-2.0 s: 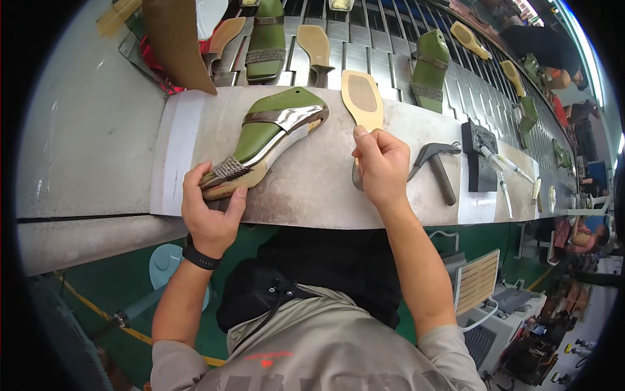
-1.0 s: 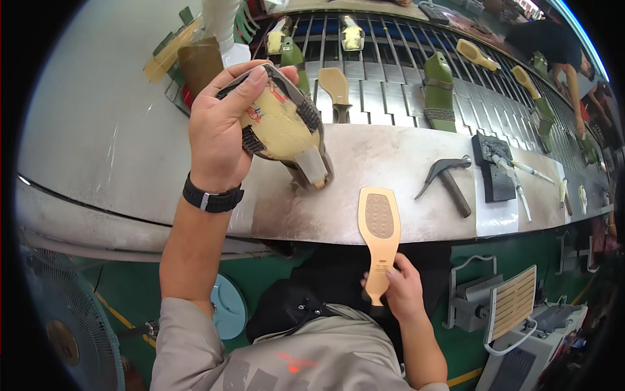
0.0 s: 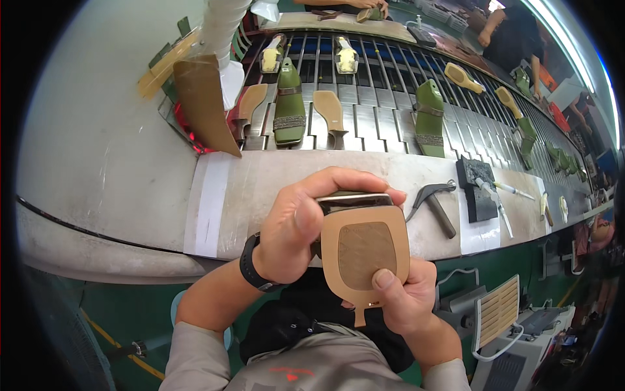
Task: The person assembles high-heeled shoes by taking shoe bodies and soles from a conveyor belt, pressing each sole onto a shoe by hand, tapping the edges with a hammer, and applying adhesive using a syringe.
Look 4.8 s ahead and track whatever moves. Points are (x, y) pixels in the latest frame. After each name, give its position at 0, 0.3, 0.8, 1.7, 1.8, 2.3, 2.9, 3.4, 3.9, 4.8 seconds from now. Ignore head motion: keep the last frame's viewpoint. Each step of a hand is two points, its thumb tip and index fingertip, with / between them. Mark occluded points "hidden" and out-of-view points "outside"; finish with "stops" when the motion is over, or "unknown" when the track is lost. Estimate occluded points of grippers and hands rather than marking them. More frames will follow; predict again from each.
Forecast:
metallic sandal on green last: (352, 202) (350, 216) (353, 221) (352, 228) (356, 223) (361, 230) (348, 247) (328, 246) (312, 232) (342, 227)
tan sole with metallic heel: (365, 259) (361, 261) (362, 267) (394, 241) (400, 234) (408, 221) (355, 289) (311, 281) (285, 257) (366, 261)
left hand: (327, 208)/(373, 176) (361, 283)/(382, 199) (367, 275)/(386, 207) (346, 155)/(406, 161) (362, 152)/(407, 153) (387, 176)/(407, 143) (341, 254)/(345, 238) (311, 223)/(283, 210) (262, 187)/(251, 180) (357, 217)/(350, 184)
right hand: (373, 269)/(352, 275) (372, 277)/(352, 276) (373, 282)/(352, 285) (410, 242)/(379, 245) (416, 230)/(383, 229) (424, 216)/(394, 217) (350, 304)/(341, 304) (316, 306)/(323, 302) (318, 278)/(327, 279) (337, 261)/(364, 188)

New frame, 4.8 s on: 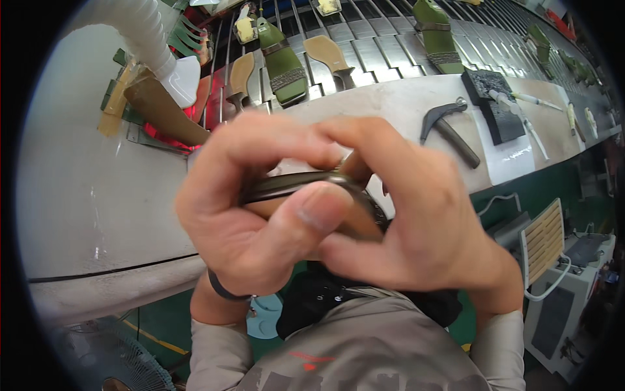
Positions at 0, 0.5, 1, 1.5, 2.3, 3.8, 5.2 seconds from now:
metallic sandal on green last: (312, 186) (353, 187) (323, 181) (317, 170) (330, 177) (334, 183) (339, 183)
tan sole with metallic heel: (352, 220) (368, 190) (342, 200) (328, 196) (352, 181) (355, 183) (358, 177)
left hand: (308, 175)/(306, 135) (273, 102)/(330, 117) (284, 124)/(350, 137) (269, 136)/(349, 141) (331, 91)/(347, 101) (319, 86)/(352, 105) (321, 86)/(350, 102)
right hand: (330, 222)/(335, 132) (416, 228)/(419, 204) (369, 206)/(341, 171) (342, 186)/(330, 164) (347, 131)/(356, 113) (327, 144)/(352, 150) (342, 185)/(355, 145)

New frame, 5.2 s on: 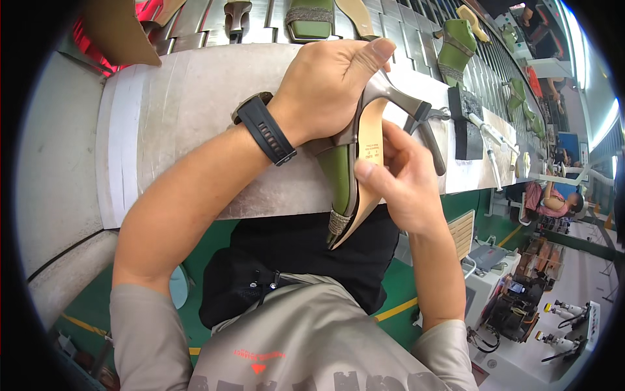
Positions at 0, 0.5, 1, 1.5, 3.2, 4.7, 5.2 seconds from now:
metallic sandal on green last: (342, 156) (304, 131) (316, 137) (315, 137) (324, 135) (341, 140) (348, 141)
tan sole with metallic heel: (370, 156) (330, 157) (313, 178) (313, 182) (328, 171) (361, 144) (365, 141)
cobbler's hammer: (430, 132) (430, 132) (430, 132) (430, 132) (430, 132) (432, 151) (444, 140)
left hand: (396, 43)/(381, 71) (285, 175)/(248, 137) (305, 205)/(297, 141) (307, 203)/(307, 156) (323, 183)/(324, 94) (346, 162)/(372, 78) (341, 168)/(371, 78)
right hand: (355, 162)/(359, 116) (337, 157)/(359, 92) (324, 173)/(337, 107) (321, 174)/(331, 113) (350, 156)/(358, 96) (421, 134)/(411, 115) (414, 127)/(415, 109)

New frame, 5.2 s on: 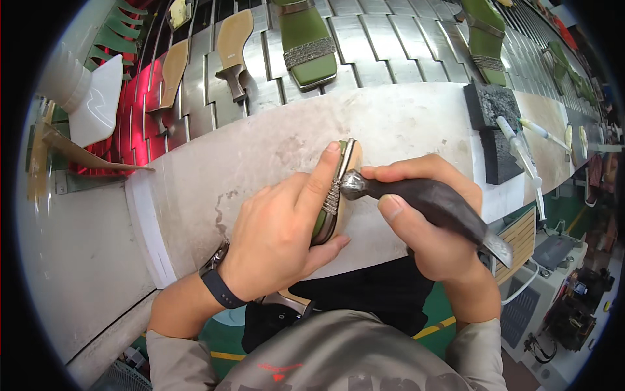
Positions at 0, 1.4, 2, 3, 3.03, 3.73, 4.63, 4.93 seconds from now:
metallic sandal on green last: (324, 215) (287, 237) (290, 232) (311, 222) (306, 212) (231, 332) (229, 247) (232, 245)
tan sole with metallic heel: (344, 210) (311, 254) (306, 261) (331, 223) (323, 214) (345, 364) (266, 252) (266, 248)
cobbler's hammer: (430, 203) (369, 316) (310, 328) (415, 150) (411, 145) hidden (344, 330) (329, 311)
left hand: (331, 235)/(333, 139) (309, 236)/(294, 157) (311, 236)/(299, 193) (323, 236)/(299, 152) (321, 231)/(294, 145) (339, 342)/(369, 349) (298, 291)/(249, 294) (300, 294)/(253, 295)
right hand: (382, 199)/(383, 172) (334, 281)/(341, 265) (296, 308)/(294, 289) (375, 136)/(376, 127) (373, 131)/(373, 124) outside (335, 322)/(325, 294) (325, 307)/(312, 280)

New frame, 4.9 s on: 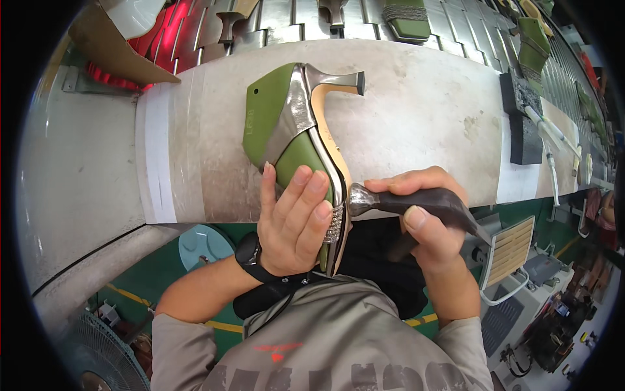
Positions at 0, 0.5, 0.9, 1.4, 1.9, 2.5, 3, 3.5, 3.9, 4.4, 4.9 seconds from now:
metallic sandal on green last: (295, 147) (295, 143) (297, 143) (300, 148) (301, 146) (302, 149) (308, 146) (305, 141) (301, 140) (307, 161) (341, 202)
tan sole with metallic heel: (335, 154) (335, 150) (340, 150) (342, 155) (341, 156) (348, 159) (333, 147) (329, 145) (325, 148) (333, 158) (370, 209)
cobbler's hammer: (422, 207) (420, 251) (408, 292) (394, 313) (431, 205) (397, 105) (400, 108) (390, 92) (367, 76) (432, 149) (443, 113)
left hand: (347, 222)/(322, 196) (329, 213)/(329, 196) (340, 216)/(330, 194) (351, 218)/(329, 188) (335, 228)/(337, 209) (344, 236)/(347, 216) (296, 114)/(311, 71) (293, 113)/(310, 77) (280, 117)/(303, 83) (283, 102)/(300, 71) (357, 125)/(354, 115)
right hand: (406, 213)/(396, 182) (380, 253)/(379, 221) (367, 285)/(368, 256) (361, 302)/(364, 279) (399, 218)/(396, 183) (359, 97)/(360, 77) (433, 75)/(404, 79) (409, 55)/(389, 68) (373, 38)/(375, 69) (427, 126)/(424, 99) (532, 125)/(538, 104)

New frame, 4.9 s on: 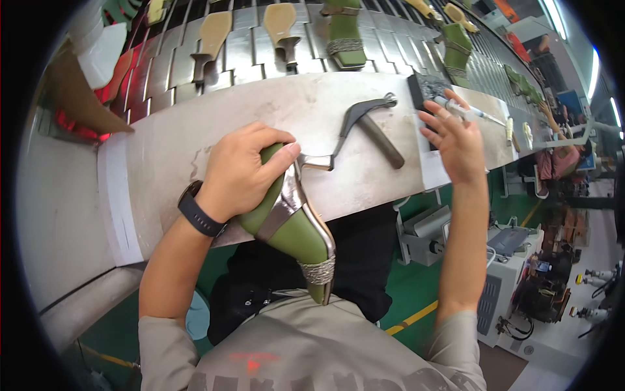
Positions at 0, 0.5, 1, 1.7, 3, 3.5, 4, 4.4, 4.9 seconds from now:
metallic sandal on green last: (288, 215) (282, 218) (279, 219) (280, 221) (280, 214) (274, 221) (209, 208) (88, 204) (75, 142)
tan sole with metallic heel: (314, 215) (313, 217) (309, 218) (307, 218) (310, 218) (307, 221) (250, 203) (110, 197) hidden
adhesive syringe with green tip: (455, 109) (341, 246) (334, 246) (342, 259) (449, 112) stops
tan sole with metallic heel: (281, 29) (281, 29) (281, 29) (281, 29) (281, 29) (281, 29) (281, 29) (295, 17) (310, 35)
left hand: (290, 146)/(286, 139) (283, 151)/(280, 143) (283, 151)/(278, 143) (281, 152)/(277, 145) (276, 150)/(276, 140) (275, 154)/(272, 146) (196, 212)/(196, 180) (85, 188)/(71, 178) (284, 1)/outside
right hand: (443, 111)/(449, 92) (348, 355)/(338, 254) (346, 356)/(329, 261) (363, 365)/(342, 275) (313, 260)/(326, 200) (299, 262)/(299, 198) (241, 240)/(248, 194) (298, 41)/(311, 23) (321, 69)/(323, 59)

